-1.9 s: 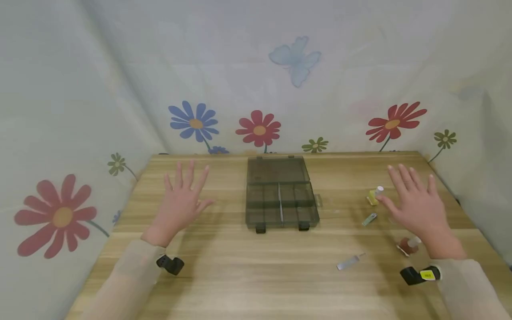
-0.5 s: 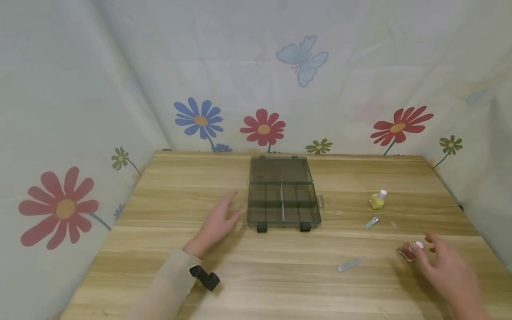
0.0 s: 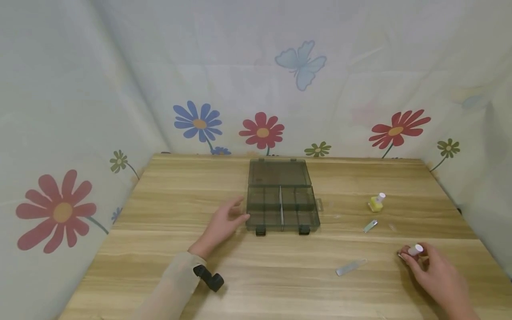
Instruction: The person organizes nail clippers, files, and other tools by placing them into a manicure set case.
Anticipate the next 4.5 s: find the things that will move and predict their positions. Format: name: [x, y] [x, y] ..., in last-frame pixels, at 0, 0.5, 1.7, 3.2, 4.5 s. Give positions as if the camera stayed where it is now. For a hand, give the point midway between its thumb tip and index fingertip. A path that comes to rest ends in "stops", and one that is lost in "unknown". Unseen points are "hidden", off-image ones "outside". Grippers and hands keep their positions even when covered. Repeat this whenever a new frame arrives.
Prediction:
red nail polish bottle with white cap: [412, 252] [411, 252] [395, 225] [347, 200] [314, 192]
right hand: [400, 250] [397, 255] [380, 225] [336, 201] [306, 194]

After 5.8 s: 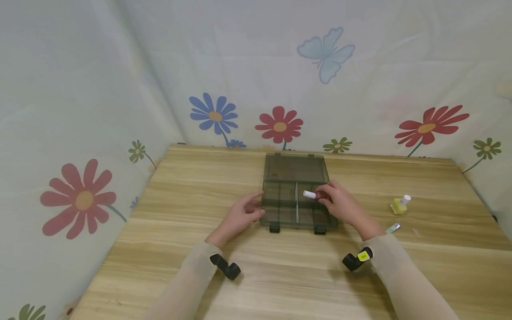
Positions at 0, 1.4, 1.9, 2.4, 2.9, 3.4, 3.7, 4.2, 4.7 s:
right hand: [311, 196] [341, 192] [356, 196] [370, 202] [385, 205] [395, 205] [395, 205] [394, 204] [391, 205]

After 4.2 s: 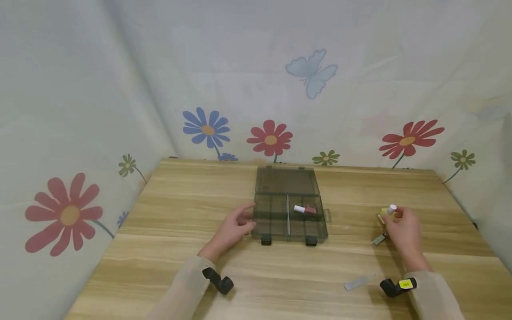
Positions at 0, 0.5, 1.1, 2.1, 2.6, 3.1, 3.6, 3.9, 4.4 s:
yellow nail polish bottle with white cap: [387, 213] [387, 213] [386, 212] [369, 199] [354, 194] [341, 192] [327, 194] [319, 195] [311, 199]
right hand: [382, 212] [379, 213] [378, 213] [361, 200] [347, 195] [334, 194] [321, 196] [315, 197] [307, 199]

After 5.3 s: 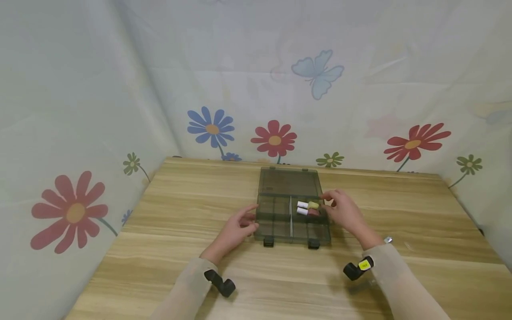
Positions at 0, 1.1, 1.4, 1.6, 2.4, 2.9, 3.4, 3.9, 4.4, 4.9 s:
silver nail clipper: [388, 240] [388, 240] [388, 240] [388, 240] [388, 240] [388, 240] [386, 245] [383, 241] [381, 232] [377, 227]
right hand: [316, 201] [336, 205] [344, 206] [351, 208] [372, 219] [377, 231] [377, 235] [376, 238] [375, 230] [371, 223]

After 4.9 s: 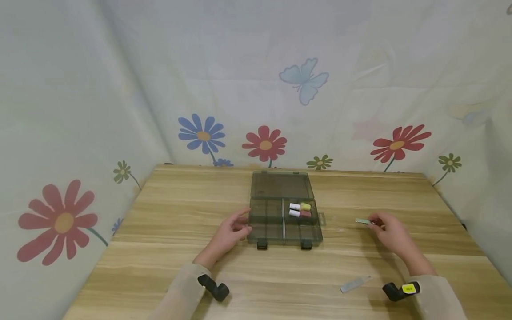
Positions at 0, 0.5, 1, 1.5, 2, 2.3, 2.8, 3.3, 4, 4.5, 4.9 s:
silver nail clipper: [364, 222] [350, 214] [335, 209] [326, 209] [315, 207] [310, 205] [299, 205] [288, 206] [276, 208] [268, 215] [270, 214]
right hand: [361, 222] [348, 213] [332, 209] [323, 209] [313, 207] [308, 206] [297, 205] [285, 207] [273, 209] [268, 210] [274, 208]

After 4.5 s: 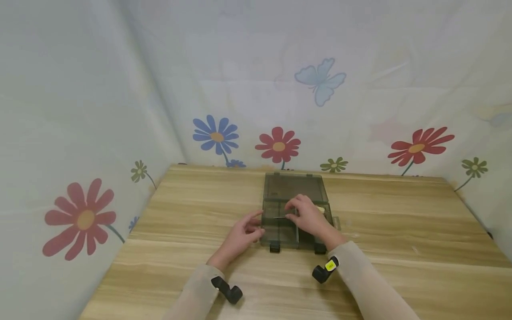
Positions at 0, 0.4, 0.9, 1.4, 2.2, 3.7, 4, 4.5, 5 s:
right hand: [281, 212] [286, 210] [297, 210] [310, 214] [328, 221] [361, 247] [364, 253] [364, 259] [364, 272]

